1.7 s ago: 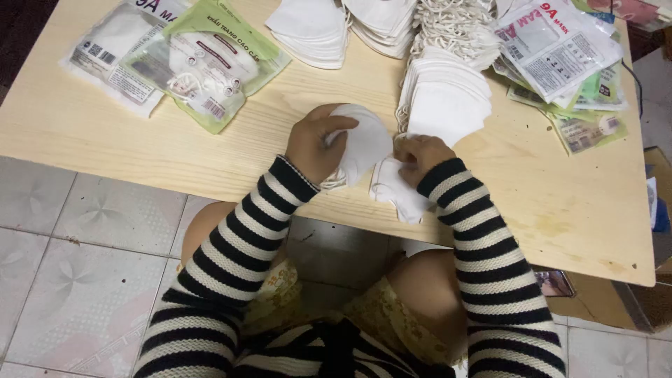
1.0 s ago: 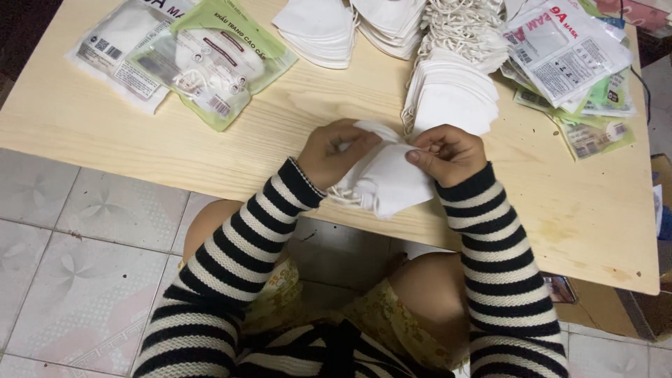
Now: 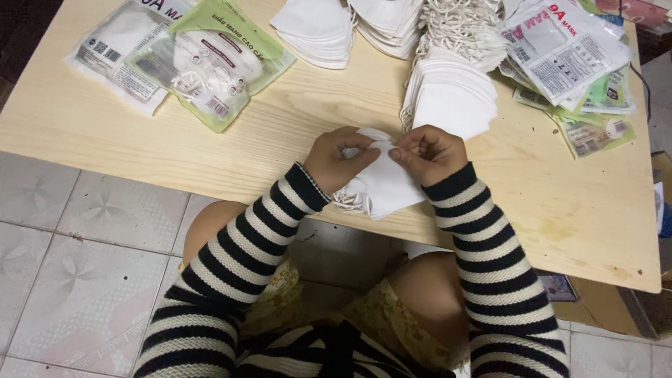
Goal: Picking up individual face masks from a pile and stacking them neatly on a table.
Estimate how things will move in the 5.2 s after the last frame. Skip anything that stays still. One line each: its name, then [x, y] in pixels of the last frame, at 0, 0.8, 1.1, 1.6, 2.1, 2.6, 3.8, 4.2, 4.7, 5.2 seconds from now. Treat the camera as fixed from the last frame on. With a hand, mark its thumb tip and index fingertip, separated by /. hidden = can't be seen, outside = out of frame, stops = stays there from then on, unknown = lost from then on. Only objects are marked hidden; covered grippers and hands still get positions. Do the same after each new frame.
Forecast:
stack of white face masks: hidden hidden hidden [361, 129] [350, 145] [366, 132] [359, 142] [354, 137] [351, 152] [365, 151]
small stack of white face masks: [373, 176] [422, 145] [413, 144] [413, 144] [413, 144] hidden hidden hidden hidden hidden
white face mask: hidden hidden hidden [425, 137] [419, 135] [446, 137] [362, 140] hidden hidden hidden
white face mask: hidden hidden hidden hidden hidden hidden [422, 144] [427, 139] [374, 159] [370, 149]
left hand: [377, 150]/[377, 146] [419, 116]/[415, 116] [423, 120]/[419, 123] [333, 102]/[341, 98] [322, 125]/[327, 117] [347, 110]/[359, 101] [340, 110]/[349, 105] [340, 112]/[349, 104] [353, 118]/[365, 111] [352, 118]/[362, 114]
right hand: [391, 152]/[398, 144] [361, 192]/[355, 182] [398, 180]/[391, 172] [439, 136]/[457, 112] [436, 134]/[448, 123] [488, 125]/[502, 122] [426, 148]/[443, 128] [444, 132]/[460, 127] [387, 153]/[396, 151] [408, 131]/[418, 121]

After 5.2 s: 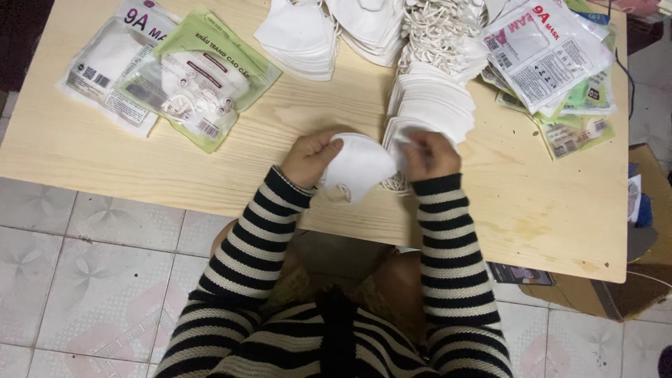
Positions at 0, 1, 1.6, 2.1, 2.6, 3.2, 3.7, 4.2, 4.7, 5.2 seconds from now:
stack of white face masks: [357, 166] [342, 162] [354, 176] [353, 167] [350, 162] [345, 169] [351, 177] [354, 172] [353, 170] [349, 167]
white face mask: [407, 142] [385, 173] [358, 176] [356, 165] hidden hidden hidden hidden hidden hidden
white face mask: hidden hidden hidden [409, 149] [411, 153] [368, 177] [359, 181] [357, 170] hidden hidden
white face mask: hidden hidden hidden hidden hidden hidden hidden hidden [407, 145] [423, 173]
left hand: [343, 136]/[353, 129] [337, 132]/[347, 125] [352, 146]/[361, 135] [340, 135]/[348, 122] [336, 136]/[345, 123] [341, 137]/[352, 126] [345, 142]/[358, 135] [347, 140]/[355, 128] [344, 142]/[351, 130] [341, 140]/[348, 128]
right hand: [397, 141]/[407, 132] [398, 160]/[409, 151] [367, 160]/[374, 154] [418, 147]/[427, 130] [424, 142]/[433, 138] [378, 167]/[385, 147] [362, 167]/[372, 145] [400, 142]/[409, 132] [418, 146]/[429, 134] [444, 145]/[455, 138]

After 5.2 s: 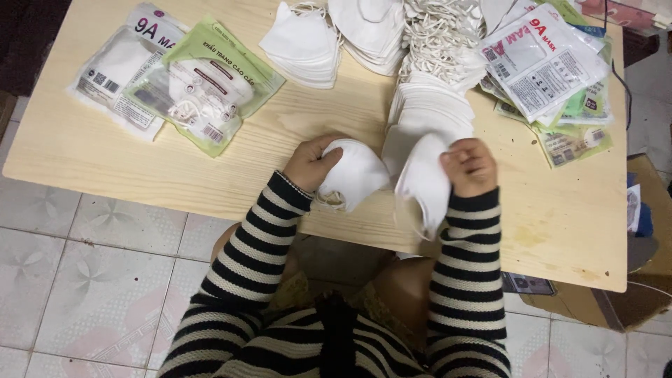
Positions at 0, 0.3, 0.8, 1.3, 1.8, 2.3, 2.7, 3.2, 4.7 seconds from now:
white face mask: [424, 181] [366, 185] [363, 179] hidden hidden hidden hidden hidden hidden
white face mask: hidden hidden hidden [408, 152] [434, 159] [363, 184] [360, 178] hidden hidden
white face mask: hidden hidden hidden hidden hidden hidden [405, 151] [406, 153] [362, 183]
left hand: [344, 147]/[351, 135] [345, 147]/[356, 141] [351, 152]/[358, 138] [350, 149]/[357, 135] [347, 150]/[354, 137] [352, 149]/[361, 137] [349, 154]/[356, 138] [351, 154]/[357, 138] [351, 161]/[358, 144]
right hand: [445, 154]/[456, 147] [377, 162]/[384, 157] [413, 147]/[421, 140] [417, 155]/[426, 145] [457, 152]/[479, 137] [369, 171]/[377, 154] [410, 150]/[422, 135] [416, 153]/[429, 140] [410, 148]/[421, 136]

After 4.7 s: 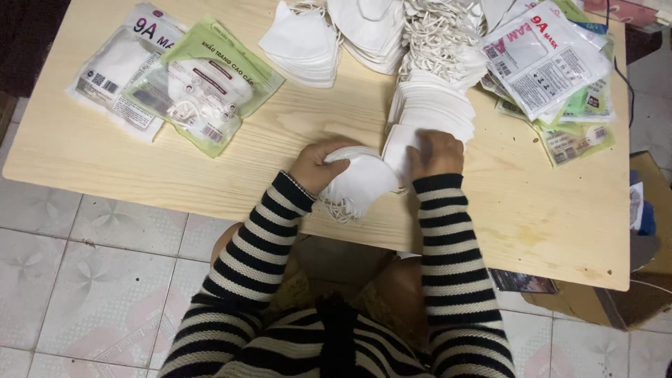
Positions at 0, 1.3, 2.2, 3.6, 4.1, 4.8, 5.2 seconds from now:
stack of white face masks: [357, 182] [348, 178] [347, 165] [362, 172] [356, 177] [353, 169] [350, 174]
white face mask: [405, 150] [381, 179] hidden hidden hidden hidden hidden
left hand: [351, 159]/[358, 143] [346, 147]/[351, 134] [340, 138]/[344, 130] [372, 138]/[379, 136] [359, 160]/[356, 133] [333, 130]/[342, 128] [344, 121]/[345, 130]
right hand: [410, 147]/[421, 134] [388, 168]/[396, 162] [374, 167]/[372, 153] [376, 159]/[368, 148] [368, 176]/[388, 131] [349, 180]/[363, 159] [368, 185]/[367, 165]

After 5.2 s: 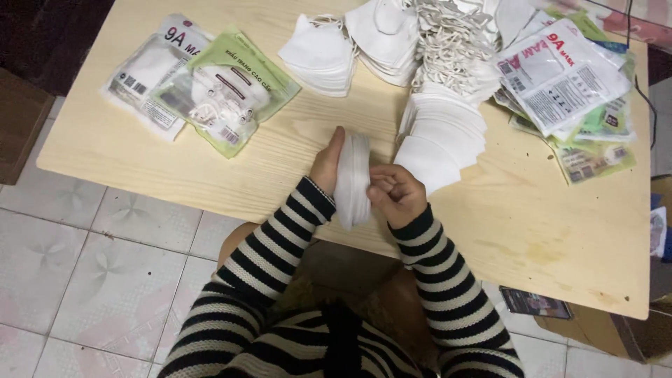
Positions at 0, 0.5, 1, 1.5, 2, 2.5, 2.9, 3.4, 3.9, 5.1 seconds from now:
left hand: [350, 126]/[352, 136] [345, 134]/[358, 142] [351, 129]/[361, 138] [353, 129]/[357, 136] [356, 130]/[357, 134] [359, 131]/[361, 136] stops
right hand: [371, 190]/[371, 170] [366, 187]/[379, 154] [368, 190]/[365, 179] [376, 179]/[371, 171] [372, 187]/[374, 167] [366, 188]/[370, 170] [376, 180]/[377, 160] [375, 183]/[381, 157] [375, 183]/[376, 165] [376, 182]/[377, 163]

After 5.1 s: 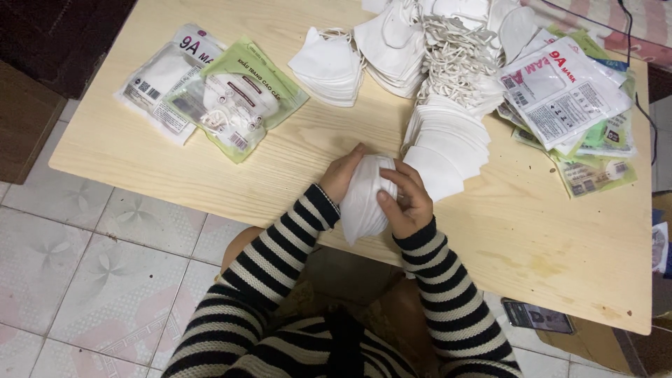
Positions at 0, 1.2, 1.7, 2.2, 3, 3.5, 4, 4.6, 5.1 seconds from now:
stack of white face masks: [368, 196] [374, 181] [364, 170] [352, 159] [300, 116] [202, 139] [336, 186] [423, 182] [382, 189]
white 9A mask bag with red lettering: [563, 91] [563, 91] [563, 91] [563, 91] [589, 95] [372, 149] [324, 147] [333, 161] [309, 176]
left hand: [364, 146]/[371, 145] [352, 150]/[332, 132] [375, 186]/[365, 153] [363, 185]/[352, 153] [316, 135]/[310, 113] [229, 154]/[220, 147] [338, 201]/[321, 176] [366, 203]/[364, 176] [341, 189]/[340, 166]
right hand: [383, 191]/[384, 173] [390, 181]/[410, 154] [374, 188]/[392, 153] [367, 180]/[380, 151] [601, 138]/[603, 148] [317, 180]/[319, 176] [383, 200]/[362, 181] [431, 190]/[440, 185] [393, 192]/[401, 175]

